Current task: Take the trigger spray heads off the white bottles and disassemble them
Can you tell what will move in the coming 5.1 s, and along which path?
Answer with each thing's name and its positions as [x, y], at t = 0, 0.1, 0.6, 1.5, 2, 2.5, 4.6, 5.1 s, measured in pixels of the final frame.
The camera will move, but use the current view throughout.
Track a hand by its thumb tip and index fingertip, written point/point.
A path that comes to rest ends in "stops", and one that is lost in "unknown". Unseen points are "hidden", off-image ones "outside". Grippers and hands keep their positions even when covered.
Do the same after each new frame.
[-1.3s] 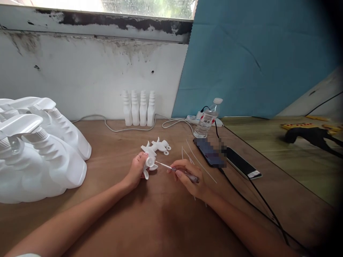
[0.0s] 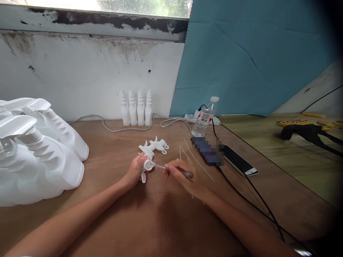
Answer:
small screwdriver: [174, 170] [174, 167] [170, 163] [181, 154] [175, 161] [181, 154] [182, 157] [190, 153]
white trigger spray head: [147, 167] [147, 168] [146, 168] [133, 150] [132, 147] [133, 149] stops
white trigger spray head: [19, 127] [19, 127] [19, 127] [19, 127] [19, 127] [19, 127] [19, 127] [63, 140]
white plastic bottle: [62, 165] [62, 165] [62, 165] [62, 165] [62, 165] [62, 165] [62, 165] [80, 181]
small white ring gasket: hidden hidden [149, 165] [165, 152] stops
left hand: [150, 154]/[147, 161] [150, 155]/[148, 162] [151, 155]/[150, 164] [133, 144]/[133, 146] [136, 148]/[133, 143] [140, 148]/[137, 147] unknown
right hand: [170, 168]/[166, 172] [173, 164]/[169, 169] [173, 158]/[170, 164] [179, 150]/[174, 153] [171, 161]/[166, 160] [176, 153]/[172, 152] [177, 156]/[173, 153] [185, 149]/[178, 142]

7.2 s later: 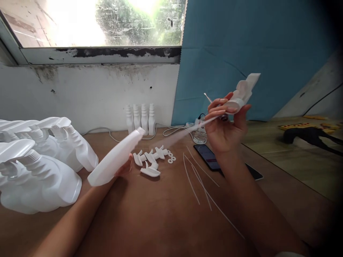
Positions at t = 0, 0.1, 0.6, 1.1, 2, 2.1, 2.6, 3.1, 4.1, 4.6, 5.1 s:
small screwdriver: [213, 105] [205, 114] hidden hidden hidden hidden [175, 160] [184, 160] [174, 176] [173, 175] [176, 176]
white trigger spray head: [242, 93] [224, 102] [188, 145] [188, 143] [192, 142] [190, 143] [168, 175] [151, 169] [153, 173] stops
white plastic bottle: [114, 161] [115, 149] [112, 128] [121, 122] [125, 122] stops
thin translucent dip tube: [189, 131] [200, 156] [206, 185] [207, 184] [201, 186] [200, 186] [201, 200] stops
left hand: [121, 148]/[131, 154] [118, 145]/[128, 148] [114, 133]/[106, 130] [123, 127]/[115, 123] [118, 131]/[117, 129] [122, 134]/[121, 133] [167, 183]/[164, 167] [150, 158]/[151, 165] [153, 159]/[152, 167] stops
right hand: [195, 124]/[191, 122] [199, 123]/[194, 125] [192, 143]/[195, 150] [192, 144]/[192, 149] [194, 144]/[190, 143] [191, 146]/[189, 144] [169, 180]/[168, 171] [192, 155]/[175, 155] [174, 177]/[168, 177] [175, 175]/[169, 175] [177, 178]/[170, 177]

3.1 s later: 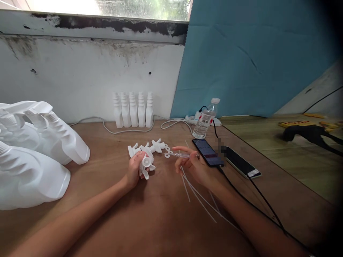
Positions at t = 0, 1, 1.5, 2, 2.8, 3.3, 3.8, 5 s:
small screwdriver: [183, 156] [171, 173] [170, 172] [173, 173] [173, 172] [174, 166] [175, 165] [173, 177]
right hand: [193, 151]/[173, 150] [171, 174]/[164, 173] [172, 172]/[165, 172] [174, 175]/[167, 174] [174, 175]/[166, 173] [175, 165]/[170, 166] [176, 164]/[171, 166] [174, 178]/[165, 176]

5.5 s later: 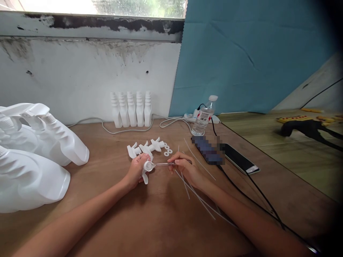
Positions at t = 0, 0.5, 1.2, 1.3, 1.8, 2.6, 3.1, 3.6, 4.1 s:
small screwdriver: [171, 163] [169, 164] [182, 152] [183, 151] [179, 150] [184, 151] [190, 148] [149, 115] hidden
white trigger spray head: [147, 168] [147, 169] [129, 153] [128, 152] [120, 161] [121, 164] stops
white trigger spray head: [31, 110] [31, 110] [31, 110] [31, 110] [31, 110] [44, 106] [52, 103] [128, 120] [195, 78]
white plastic bottle: [70, 144] [70, 144] [70, 144] [70, 144] [70, 144] [70, 144] [69, 141] [149, 190] [165, 151]
small white ring gasket: hidden [149, 166] [170, 152] stops
left hand: [150, 154]/[148, 164] [149, 154]/[148, 163] [129, 148]/[132, 151] [125, 147]/[130, 149] [126, 162]/[127, 157] [60, 101]/[36, 83] [59, 106]/[58, 94] [126, 124]/[118, 106] [160, 162]/[156, 150]
right hand: [175, 161]/[171, 163] [173, 161]/[170, 163] [181, 149]/[179, 151] [182, 148]/[179, 151] [178, 149]/[174, 149] [180, 148]/[176, 149] [183, 142]/[174, 139] [128, 142]/[134, 131] [184, 95]/[184, 100]

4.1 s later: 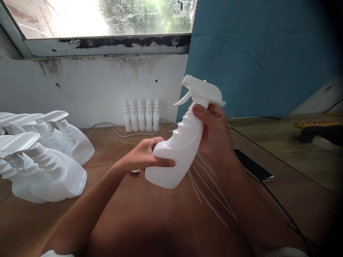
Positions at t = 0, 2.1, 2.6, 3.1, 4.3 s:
small screwdriver: hidden hidden hidden [257, 223] [215, 170]
white trigger spray head: [203, 91] [236, 191] [232, 203] [229, 214] [197, 163]
white plastic bottle: [176, 153] [102, 118] [110, 119] [117, 116] [116, 116]
thin translucent dip tube: hidden [209, 175] [209, 177] [209, 178] [189, 150]
left hand: [171, 163]/[167, 153] [107, 127]/[95, 119] [115, 128]/[104, 120] [122, 125]/[112, 117] [120, 126]/[110, 120]
right hand: [193, 104]/[193, 108] [229, 190]/[239, 193] unknown

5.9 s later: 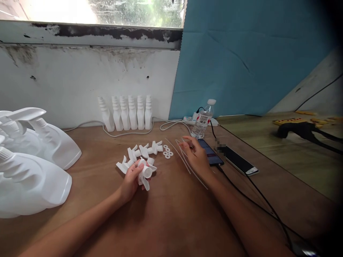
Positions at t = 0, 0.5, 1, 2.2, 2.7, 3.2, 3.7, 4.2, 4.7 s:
small screwdriver: [189, 148] [172, 172] [169, 178] [169, 177] [167, 179] [170, 167] [168, 166] [172, 157] [183, 154]
white trigger spray head: [145, 173] [140, 173] [143, 172] [144, 173] [141, 172] [141, 174] [142, 174] [144, 175] [127, 154]
small white ring gasket: hidden hidden hidden hidden hidden hidden [144, 171] [154, 157] [160, 155]
left hand: [143, 163]/[148, 168] [142, 159]/[142, 170] [144, 159]/[143, 168] [145, 159]/[144, 169] [143, 159]/[143, 169] [145, 160]/[146, 170] [144, 159]/[147, 170] [145, 161]/[145, 170] [121, 150]/[129, 149]
right hand: [184, 143]/[182, 137] [177, 172]/[169, 170] [170, 179]/[164, 178] [170, 172]/[163, 176] [171, 175]/[162, 177] [174, 157]/[167, 165] [171, 156]/[166, 164] [178, 149]/[172, 156] [184, 149]/[178, 156]

